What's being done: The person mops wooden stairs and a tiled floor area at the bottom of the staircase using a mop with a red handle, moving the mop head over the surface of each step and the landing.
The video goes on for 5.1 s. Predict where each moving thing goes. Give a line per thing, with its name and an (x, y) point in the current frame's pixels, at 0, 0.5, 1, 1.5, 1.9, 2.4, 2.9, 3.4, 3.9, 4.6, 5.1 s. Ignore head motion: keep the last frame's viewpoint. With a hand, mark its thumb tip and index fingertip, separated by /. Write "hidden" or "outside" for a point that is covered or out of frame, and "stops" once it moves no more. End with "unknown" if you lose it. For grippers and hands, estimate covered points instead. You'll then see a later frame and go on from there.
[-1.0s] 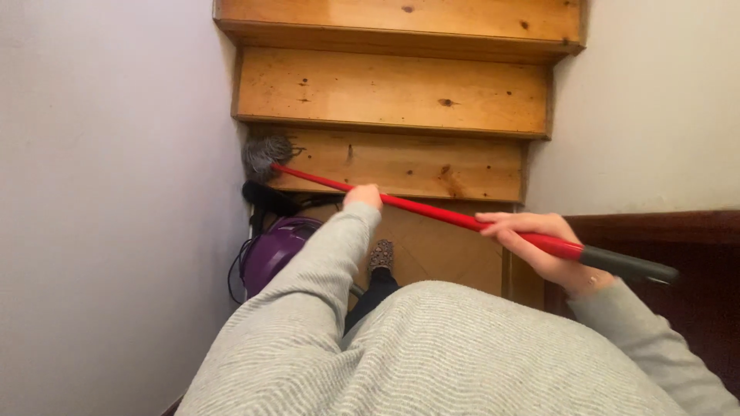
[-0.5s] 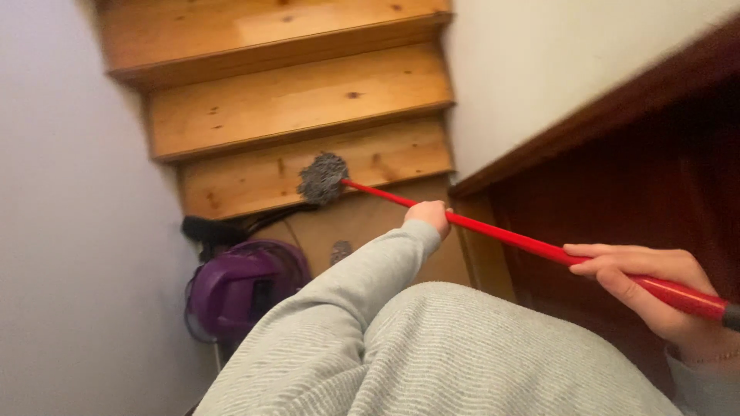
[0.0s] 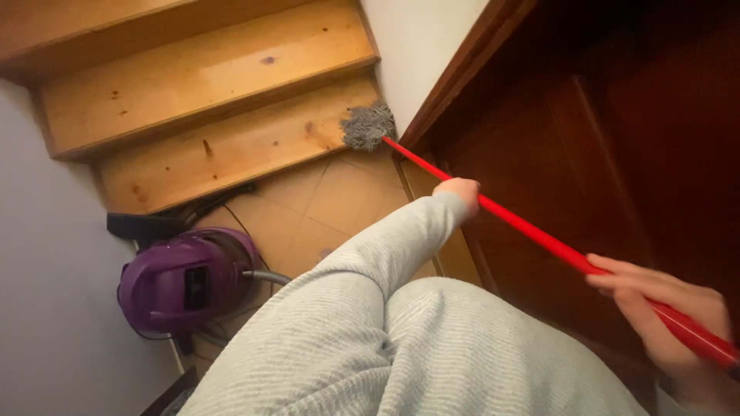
red-handled mop with grey head: (491, 207) (482, 256) (422, 250) (360, 286) (412, 358) (423, 313) (419, 267) (467, 369) outside (390, 354) outside
left hand: (470, 203)/(471, 202) (468, 250)/(473, 246) (415, 242)/(419, 239) (355, 276)/(355, 269) (402, 338)/(398, 333) (412, 290)/(410, 289) (406, 246)/(407, 246) (456, 345)/(456, 336) (439, 411)/(436, 403) (384, 310)/(381, 306) (427, 395)/(428, 389)
right hand: (613, 287)/(592, 278) (547, 328)/(534, 317) (471, 314)/(457, 309) (405, 347)/(393, 345) outside (474, 407)/(461, 394) (453, 345)/(442, 334) outside outside outside outside

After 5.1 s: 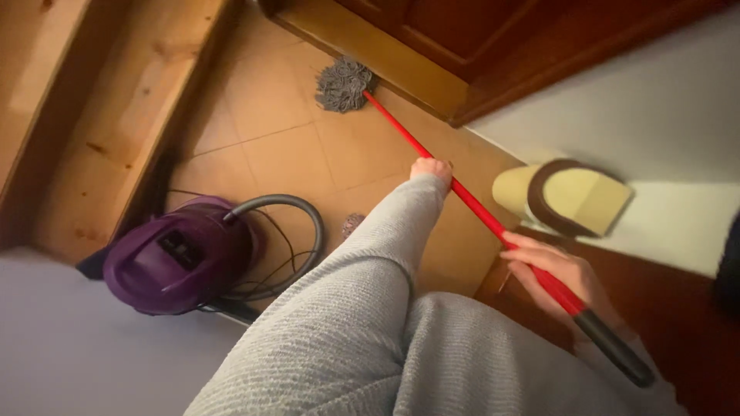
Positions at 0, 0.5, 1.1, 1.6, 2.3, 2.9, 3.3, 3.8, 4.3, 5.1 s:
red-handled mop with grey head: (461, 192) (549, 280) (569, 355) (506, 309) (395, 122) (415, 133) (487, 208) (495, 284) (461, 281) (524, 341)
left hand: (443, 175)/(444, 174) (524, 254)/(523, 253) (552, 332)/(546, 330) (482, 297)/(477, 290) (383, 115)/(377, 116) (402, 123)/(399, 125) (474, 188)/(473, 187) (476, 272)/(471, 267) (450, 259)/(440, 256) (499, 316)/(496, 305)
right hand: (509, 269)/(502, 257) (609, 385)/(593, 368) outside (621, 387)/(601, 380) (440, 191)/(433, 185) (433, 189)/(430, 178) (496, 276)/(498, 264) (547, 385)/(536, 368) (519, 374)/(502, 368) outside

